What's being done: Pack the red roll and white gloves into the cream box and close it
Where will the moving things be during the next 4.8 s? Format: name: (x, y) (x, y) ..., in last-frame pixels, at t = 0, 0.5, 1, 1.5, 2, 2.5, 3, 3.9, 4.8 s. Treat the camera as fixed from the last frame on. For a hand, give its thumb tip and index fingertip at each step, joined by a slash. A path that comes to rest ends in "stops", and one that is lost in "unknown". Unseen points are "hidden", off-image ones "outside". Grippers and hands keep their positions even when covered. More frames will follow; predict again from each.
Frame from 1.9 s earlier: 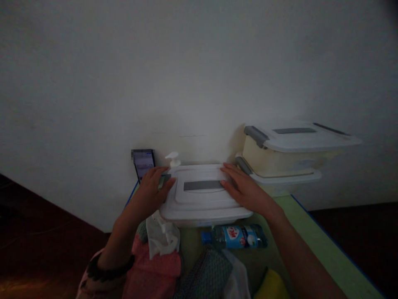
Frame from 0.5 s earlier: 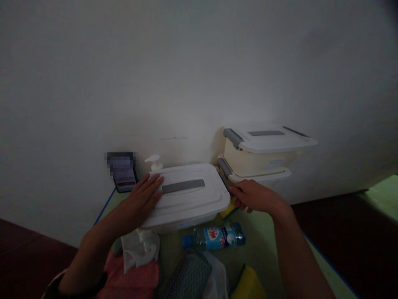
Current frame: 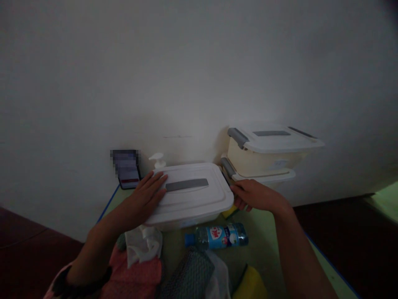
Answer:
left hand: (162, 193)/(168, 180) (167, 191)/(176, 184) (191, 186)/(181, 183) (189, 185)/(182, 183) (188, 185)/(182, 182) stops
right hand: (231, 188)/(233, 200) (227, 185)/(232, 199) (226, 187)/(231, 200) (228, 185)/(231, 200) (224, 188)/(232, 199) (225, 185)/(230, 201) (223, 187)/(229, 198) (220, 186)/(225, 192) (220, 185)/(220, 172)

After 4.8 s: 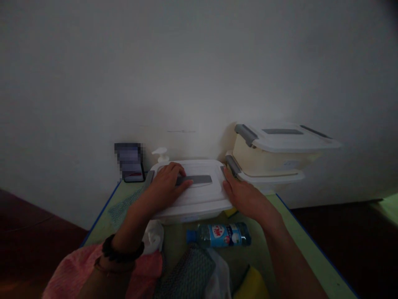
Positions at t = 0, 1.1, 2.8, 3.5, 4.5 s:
cream storage box with white lid: (191, 193) (201, 189) (298, 230) (273, 229) (275, 230)
green and yellow sponge: (231, 213) hidden (201, 188) (194, 194) (194, 194)
left hand: (189, 180)/(184, 178) (147, 151)/(162, 157) (196, 190)/(192, 182) (221, 219)/(212, 186) (246, 166)/(232, 153)
right hand: (225, 183)/(224, 169) (258, 172)/(251, 163) (332, 209)/(321, 204) (308, 208)/(301, 195) (308, 168)/(287, 162)

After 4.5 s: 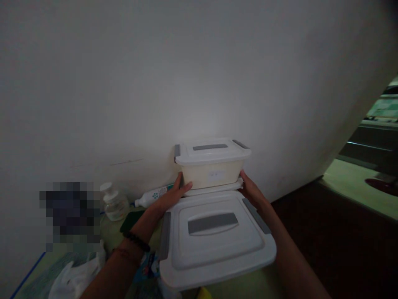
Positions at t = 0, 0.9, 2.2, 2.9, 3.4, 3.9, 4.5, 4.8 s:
cream storage box with white lid: (216, 237) (216, 237) (216, 237) (219, 249) (217, 217) (214, 203) (213, 197) (211, 196)
cream storage box with white lid: (213, 189) (204, 176) (201, 271) (222, 218) (219, 185) (215, 173) (213, 168) (211, 167)
cream storage box with gray latches: (212, 171) (206, 138) (225, 173) (233, 158) (223, 142) (217, 135) (214, 132) (213, 132)
white lid with gray handle: (211, 150) (205, 113) (228, 120) (233, 119) (223, 114) (216, 111) stops
left hand: (191, 181)/(185, 171) (181, 154)/(179, 146) (170, 221)/(163, 178) (195, 233)/(179, 196) (201, 205)/(184, 177) (201, 192)/(183, 171) (201, 185)/(183, 167) (199, 184)/(182, 167)
right hand: (240, 170)/(230, 168) (241, 145)/(230, 139) (301, 182)/(262, 178) (276, 189)/(253, 184) (258, 172)/(241, 179) (237, 166)/(236, 167) (233, 163)/(234, 162) (230, 162)/(232, 160)

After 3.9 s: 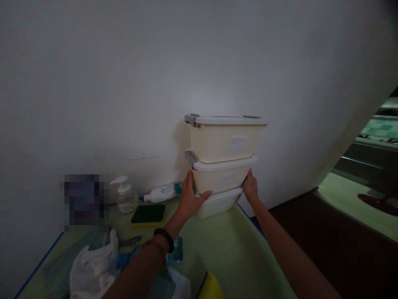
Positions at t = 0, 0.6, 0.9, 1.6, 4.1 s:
cream storage box with white lid: (218, 203) (216, 198) (215, 197) (214, 195) hidden
cream storage box with white lid: (221, 174) (219, 171) (217, 170) (215, 168) (212, 170)
cream storage box with gray latches: (226, 140) (223, 138) (222, 138) (219, 137) (134, 226)
white lid with gray handle: (226, 120) (223, 118) (223, 118) (220, 117) (136, 207)
left hand: (208, 191)/(191, 171) (207, 185)/(191, 168) (206, 184)/(190, 167) (205, 182)/(187, 166) (62, 205)/(72, 208)
right hand: (241, 170)/(239, 171) (236, 168)/(237, 166) (234, 167)/(235, 165) (235, 167)/(235, 166) (179, 188)/(178, 176)

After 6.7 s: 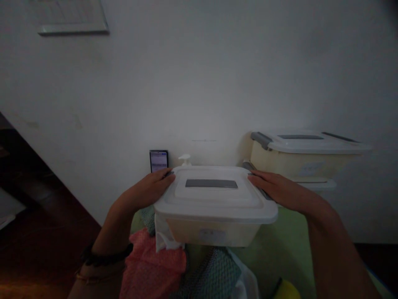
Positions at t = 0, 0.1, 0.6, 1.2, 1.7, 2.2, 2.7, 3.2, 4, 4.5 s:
cream storage box with gray latches: (214, 218) (214, 215) (214, 215) (213, 209) (214, 212) (214, 213) (206, 209) stops
white lid with gray handle: (213, 191) (213, 190) (213, 189) (212, 186) (213, 187) (213, 186) (206, 182) (202, 184) stops
left hand: (175, 174)/(174, 171) (175, 174)/(173, 168) (177, 173)/(173, 167) (179, 172)/(178, 185) (178, 173)/(175, 188) (174, 180)/(176, 188) (167, 174)/(174, 179) (180, 169)/(182, 159) (195, 183)/(198, 170) (198, 183)/(198, 170)
right hand: (248, 176)/(242, 182) (248, 174)/(242, 178) (248, 174)/(242, 178) (248, 173)/(245, 168) (248, 172)/(243, 175) (249, 174)/(244, 180) (241, 172)/(238, 179) (238, 171)/(235, 169) (240, 170)/(235, 176) (244, 172)/(233, 168)

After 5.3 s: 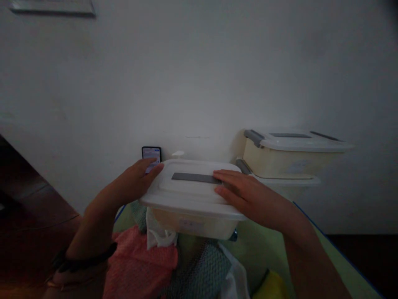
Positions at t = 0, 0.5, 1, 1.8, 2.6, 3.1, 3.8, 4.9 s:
cream storage box with gray latches: (195, 213) (191, 216) (189, 216) (191, 214) (192, 214) (191, 210) (185, 198) (187, 200)
white lid with gray handle: (195, 185) (192, 195) (191, 197) (192, 191) (191, 187) (209, 164) (310, 222) (292, 237)
right hand: (217, 190)/(211, 177) (211, 190)/(202, 178) (194, 193)/(200, 184) (175, 176)/(194, 186) (170, 182)/(191, 183) (195, 137)/(213, 160) (287, 193)/(316, 210) (277, 220)/(273, 222)

